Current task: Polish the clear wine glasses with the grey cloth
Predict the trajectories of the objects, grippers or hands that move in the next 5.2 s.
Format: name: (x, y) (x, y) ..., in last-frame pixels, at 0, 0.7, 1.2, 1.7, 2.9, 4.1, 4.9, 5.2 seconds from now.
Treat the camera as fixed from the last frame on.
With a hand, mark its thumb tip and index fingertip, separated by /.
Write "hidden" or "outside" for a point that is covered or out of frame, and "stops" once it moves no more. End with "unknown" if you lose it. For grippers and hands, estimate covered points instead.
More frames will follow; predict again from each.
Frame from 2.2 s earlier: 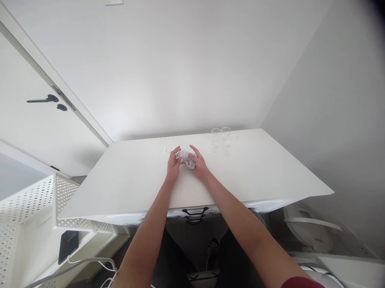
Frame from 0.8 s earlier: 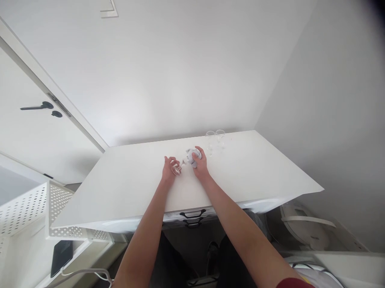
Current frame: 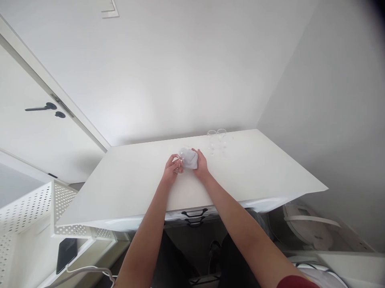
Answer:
grey cloth: (190, 159) (189, 154) (194, 148) (192, 154) (189, 158) (187, 162) stops
left hand: (180, 161)/(179, 159) (183, 162)/(182, 162) (185, 165)/(183, 166) (181, 162)/(179, 164) (185, 164)/(181, 167) (188, 172)/(187, 167) (190, 170)/(185, 161) (189, 173)/(184, 160)
right hand: (197, 149)/(190, 150) (193, 152)/(190, 144) (185, 159)/(182, 153) (199, 156)/(202, 147) (192, 156)/(192, 147) (190, 153)/(190, 151) stops

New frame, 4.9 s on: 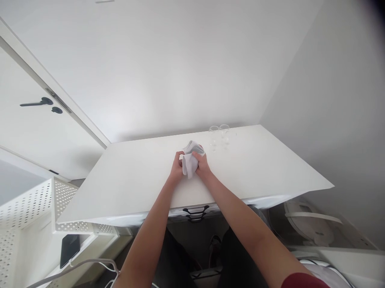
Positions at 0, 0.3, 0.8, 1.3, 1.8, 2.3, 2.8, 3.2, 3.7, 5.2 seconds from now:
grey cloth: (191, 158) (192, 159) (191, 156) (184, 170) (184, 169) (181, 169) (189, 155) (181, 159) (181, 162) (189, 157)
clear wine glass: (188, 158) (188, 158) (182, 157) (179, 159) (174, 157) (172, 156) (172, 155) (170, 155) (170, 157) (173, 155)
left hand: (192, 167)/(186, 158) (191, 170)/(185, 157) (181, 159)/(175, 152) (177, 156)/(181, 151) (174, 154)/(175, 151) (173, 154)/(174, 150) (175, 156)/(171, 149) (169, 154)/(168, 148) (164, 152)/(169, 152) (180, 157)/(175, 149)
right hand: (193, 152)/(195, 148) (193, 150)/(193, 150) (191, 148)/(189, 150) (178, 165)/(179, 166) (178, 160)/(177, 164) (176, 166)/(178, 166) (194, 149)/(191, 152) (175, 167)/(177, 158) (177, 168)/(181, 165) (185, 156)/(190, 159)

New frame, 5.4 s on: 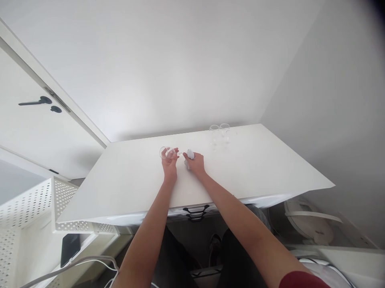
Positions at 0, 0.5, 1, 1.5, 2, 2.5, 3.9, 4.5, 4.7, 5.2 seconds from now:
grey cloth: (189, 158) (182, 163) (180, 167) (193, 153) (198, 153) (188, 163) (194, 168) (193, 167) stops
clear wine glass: (170, 154) (170, 154) (175, 152) (198, 139) (205, 138) stops
left hand: (175, 153)/(170, 149) (177, 154)/(169, 148) (182, 155)/(175, 148) (178, 154)/(178, 155) (174, 152)/(177, 162) (191, 169)/(181, 174) (193, 173)/(181, 174) (193, 172)/(180, 175) (192, 172)/(180, 175) (183, 158)/(177, 168)
right hand: (185, 154)/(191, 161) (186, 166)/(178, 160) (181, 170)/(179, 169) (194, 156)/(195, 154) (201, 155)/(202, 152) (190, 166)/(193, 168) stops

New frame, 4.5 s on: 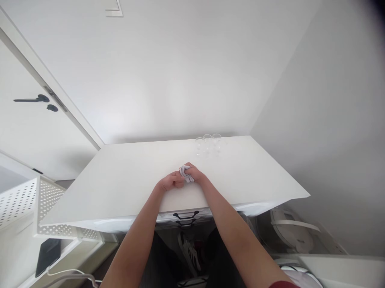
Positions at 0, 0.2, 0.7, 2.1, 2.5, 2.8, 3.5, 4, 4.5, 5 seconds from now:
grey cloth: (186, 173) (186, 173) (184, 172) (194, 178) (195, 178) (195, 179) (197, 182) stops
clear wine glass: (199, 146) (199, 146) (199, 146) hidden (198, 148) (187, 151) (131, 172) (97, 188) (95, 190) hidden
bunch of clear wine glasses: (212, 144) (212, 144) (212, 144) hidden (210, 147) (198, 150) (141, 169) (107, 181) (104, 185) hidden
left hand: (185, 178)/(173, 180) (184, 178)/(173, 180) (177, 164)/(170, 174) unknown
right hand: (183, 173)/(185, 174) (184, 172)/(186, 172) (184, 174)/(184, 173) (194, 180)/(195, 179) (195, 180)/(195, 179) (195, 179)/(195, 179) (197, 182)/(201, 183) stops

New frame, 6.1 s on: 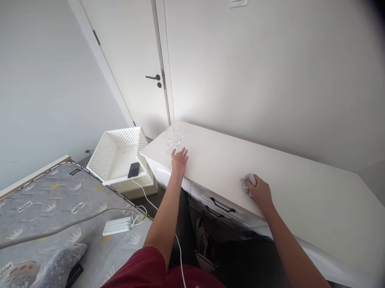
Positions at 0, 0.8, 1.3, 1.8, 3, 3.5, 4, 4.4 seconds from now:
grey cloth: (248, 182) (249, 180) (257, 176) hidden (239, 161) (252, 161) (237, 162) (240, 164)
clear wine glass: (177, 146) (188, 149) (220, 150) (228, 156) (230, 158) (240, 156) (228, 159) (229, 161)
left hand: (182, 152)/(176, 148) (186, 150)/(187, 148) (223, 150)/(221, 145) (230, 158)/(229, 151) (230, 156)/(228, 154) (230, 157)/(226, 151) (219, 149)/(216, 156) (219, 150)/(216, 158)
right hand: (248, 181)/(251, 185) (248, 179)/(251, 184) (267, 175)/(267, 172) unknown

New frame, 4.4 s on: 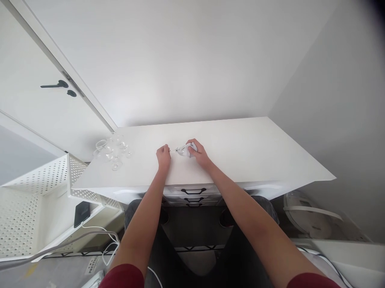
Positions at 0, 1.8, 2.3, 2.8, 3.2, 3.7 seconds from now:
grey cloth: (189, 149) (192, 145) (187, 149) (191, 147) (205, 140) (193, 140)
clear wine glass: (182, 150) (185, 149) (181, 151) (184, 149) (190, 143) (186, 140)
left hand: (168, 144)/(169, 152) (173, 147)/(173, 151) (168, 147)/(170, 151) (172, 147)/(173, 151) (182, 150)/(180, 155) (180, 148)/(180, 153)
right hand: (189, 145)/(188, 145) (190, 144)/(192, 140) (184, 154)/(185, 145) (186, 150)/(190, 144) (212, 135)/(210, 136) (204, 137)/(194, 136)

